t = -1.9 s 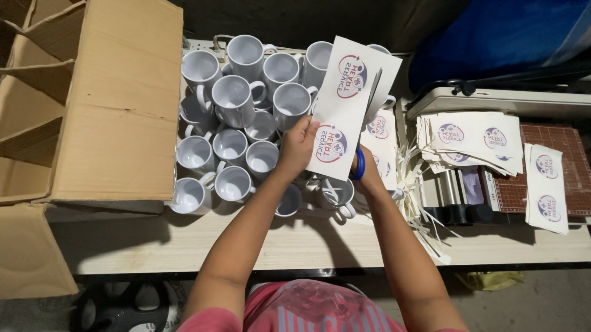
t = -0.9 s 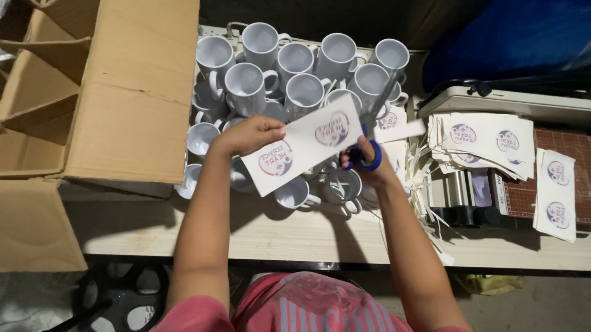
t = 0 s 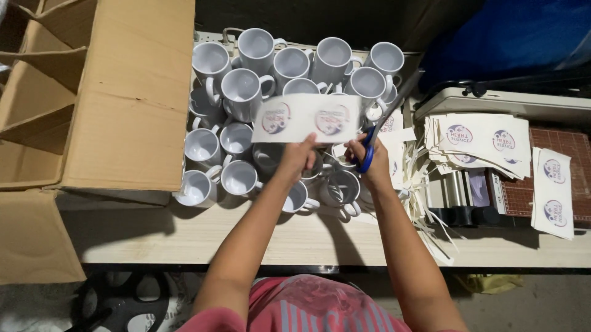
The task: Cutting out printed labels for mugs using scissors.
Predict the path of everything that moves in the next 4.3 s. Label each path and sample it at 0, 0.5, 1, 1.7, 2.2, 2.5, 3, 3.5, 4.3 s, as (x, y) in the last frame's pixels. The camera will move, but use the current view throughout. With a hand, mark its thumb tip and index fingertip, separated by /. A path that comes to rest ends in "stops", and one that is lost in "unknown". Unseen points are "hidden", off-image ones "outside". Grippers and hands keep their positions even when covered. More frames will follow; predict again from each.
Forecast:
blue-handled scissors: (378, 128) (347, 165) (347, 159) (352, 158) (350, 159) (350, 158) (350, 161) (349, 177) (332, 175)
single printed label sheet: (306, 119) (290, 109) (295, 110) (303, 115) (301, 115) (301, 116) (303, 119) (302, 122) (310, 69)
left hand: (316, 135)/(318, 133) (306, 123)/(311, 124) (311, 124)/(317, 131) (315, 131)/(321, 135) (314, 130)/(321, 137) (315, 131)/(321, 138) (315, 135)/(321, 143) (302, 141)/(303, 149) (286, 93)/(286, 94)
right hand: (354, 142)/(357, 141) (346, 187)/(334, 182) (341, 176)/(340, 185) (342, 168)/(341, 177) (346, 176)/(336, 179) (342, 173)/(337, 181) (344, 171)/(337, 179) (354, 168)/(336, 181) (334, 202)/(320, 196)

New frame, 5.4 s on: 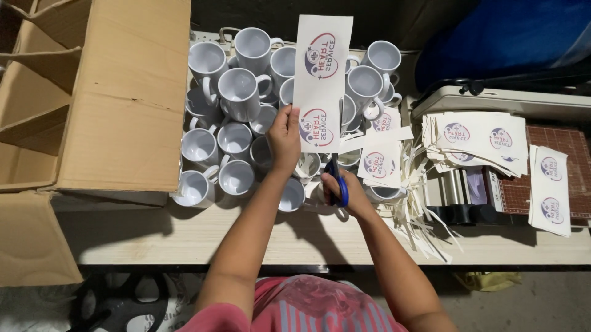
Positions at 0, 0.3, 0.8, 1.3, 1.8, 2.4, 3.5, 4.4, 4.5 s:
blue-handled scissors: (334, 166) (335, 169) (338, 176) (346, 181) (354, 176) (358, 167) (388, 127) (346, 161) (346, 160)
single printed label sheet: (321, 85) (322, 89) (329, 97) (336, 110) (339, 122) (341, 139) (309, 130) (294, 111) (294, 112)
left hand: (297, 110)/(298, 107) (300, 114)/(301, 110) (303, 120)/(303, 116) (310, 130)/(313, 127) (316, 139)/(317, 135) (316, 152)/(317, 146) (324, 139)/(327, 146) (316, 115)/(318, 121) (316, 115)/(318, 122)
right hand: (323, 176)/(325, 186) (323, 175)/(325, 183) (327, 171)/(327, 180) (333, 166)/(332, 176) (340, 163)/(333, 163) (343, 156)/(338, 150) (359, 139)/(361, 138) (346, 183)/(334, 180) (344, 182)/(335, 181)

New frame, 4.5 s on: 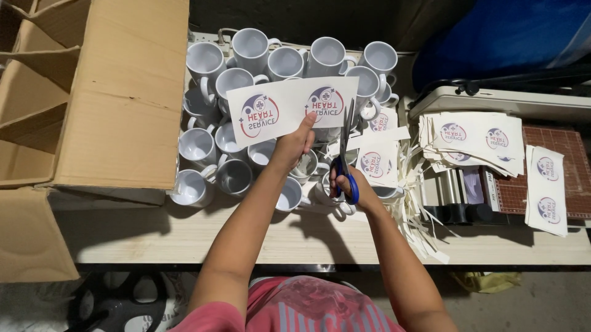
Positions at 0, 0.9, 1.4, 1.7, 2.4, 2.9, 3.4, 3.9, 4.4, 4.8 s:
blue-handled scissors: (344, 158) (345, 157) (333, 166) (375, 156) (414, 160) (426, 149) (433, 134) (433, 140) (402, 159) (392, 162)
single printed label sheet: (292, 110) (298, 118) (287, 125) (314, 132) (394, 142) hidden hidden hidden hidden hidden
stack of trimmed label sheets: (378, 148) (378, 148) (378, 148) (378, 148) (405, 140) (413, 134) (431, 127) (416, 133) (407, 114) (405, 125)
left hand: (313, 113)/(316, 120) (318, 123)/(320, 133) (307, 133)/(307, 143) (318, 142)/(317, 145) (377, 152)/(376, 145) (377, 150)/(380, 142) (375, 147)/(374, 138) (396, 135)/(392, 125) (384, 121)/(389, 98) (381, 129)/(393, 115)
right hand: (341, 179)/(333, 179) (334, 169)/(333, 176) (327, 170)/(328, 180) (354, 168)/(356, 166) (403, 156)/(411, 162) (410, 149)/(416, 148) (434, 152)/(435, 142) (416, 150)/(418, 145) (400, 169)/(405, 163) (393, 166)/(403, 161)

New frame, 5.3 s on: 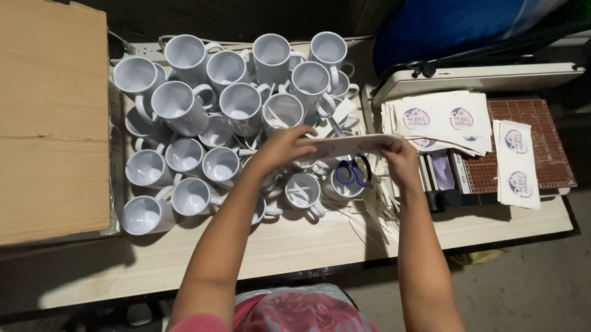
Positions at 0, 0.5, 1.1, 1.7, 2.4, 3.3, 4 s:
stack of trimmed label sheets: (346, 146) (297, 148) (293, 140) (258, 52) (254, 57) (261, 57) (261, 57)
left hand: (314, 153)/(316, 135) (265, 150)/(256, 138) (255, 149)/(246, 135) (220, 57)/(202, 37) (219, 61)/(209, 46) (391, 122)/(393, 113) (424, 119)/(419, 103)
right hand: (378, 150)/(378, 140) (332, 148)/(336, 137) (332, 146)/(332, 138) (297, 46)/(302, 35) (298, 53)/(308, 42) (453, 131)/(466, 121) (455, 133)/(478, 122)

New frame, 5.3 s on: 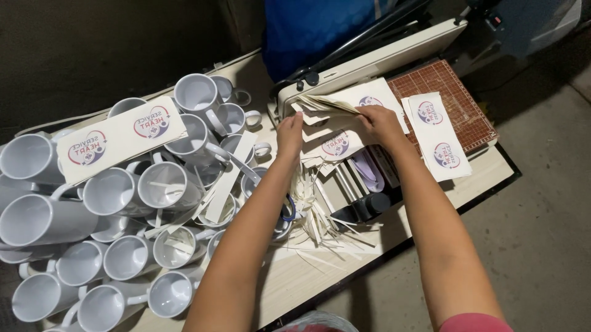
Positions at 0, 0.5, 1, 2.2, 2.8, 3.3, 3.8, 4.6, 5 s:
blue-handled scissors: (261, 183) (261, 183) (261, 183) (261, 183) (273, 183) (282, 184) (292, 177) (237, 199) (234, 201)
stack of untrimmed label sheets: (328, 107) (331, 114) (341, 130) (220, 214) (175, 208) (195, 224) (220, 226) outside outside
left hand: (299, 113)/(305, 120) (299, 102)/(304, 108) (301, 137)/(292, 122) (185, 233)/(171, 221) (178, 220)/(182, 212) (192, 211)/(192, 198) (221, 204)/(220, 189) (81, 290)/(103, 269) (67, 288)/(65, 284)
right hand: (357, 116)/(355, 108) (348, 123)/(339, 113) (363, 131)/(396, 104) (268, 203)/(268, 184) (247, 206)/(248, 194) (267, 204)/(271, 198) (277, 212)/(280, 200) (219, 240)/(223, 223) (226, 243)/(226, 222)

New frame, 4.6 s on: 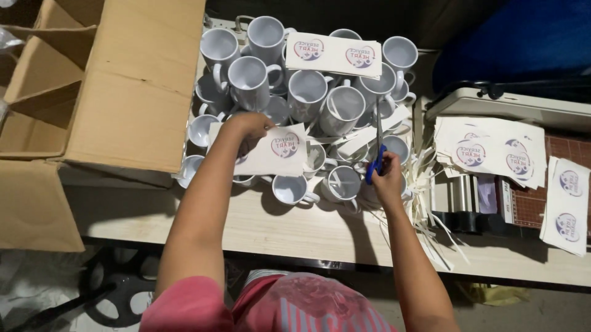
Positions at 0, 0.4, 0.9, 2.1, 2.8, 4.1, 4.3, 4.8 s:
blue-handled scissors: (380, 148) (373, 148) (352, 123) (396, 121) (352, 156) (359, 140) (359, 138) (379, 133)
stack of untrimmed label sheets: (260, 149) (257, 146) (236, 163) stops
single printed label sheet: hidden (260, 145) (295, 150) (298, 104) (298, 100) (312, 98) (312, 99) (313, 118)
left hand: (260, 135)/(274, 132) (262, 127)/(263, 124) (302, 130)/(308, 122) (305, 120)/(314, 135) (307, 114)/(314, 129) (314, 114)/(318, 125) (314, 116)/(318, 124) (308, 132)/(309, 145)
right hand: (369, 164)/(379, 154) (366, 171)/(377, 156) (339, 140)/(350, 129) (375, 131)/(383, 124) (352, 185)/(341, 175) (352, 155)/(344, 160) (347, 151)/(344, 160) (365, 147)/(357, 148)

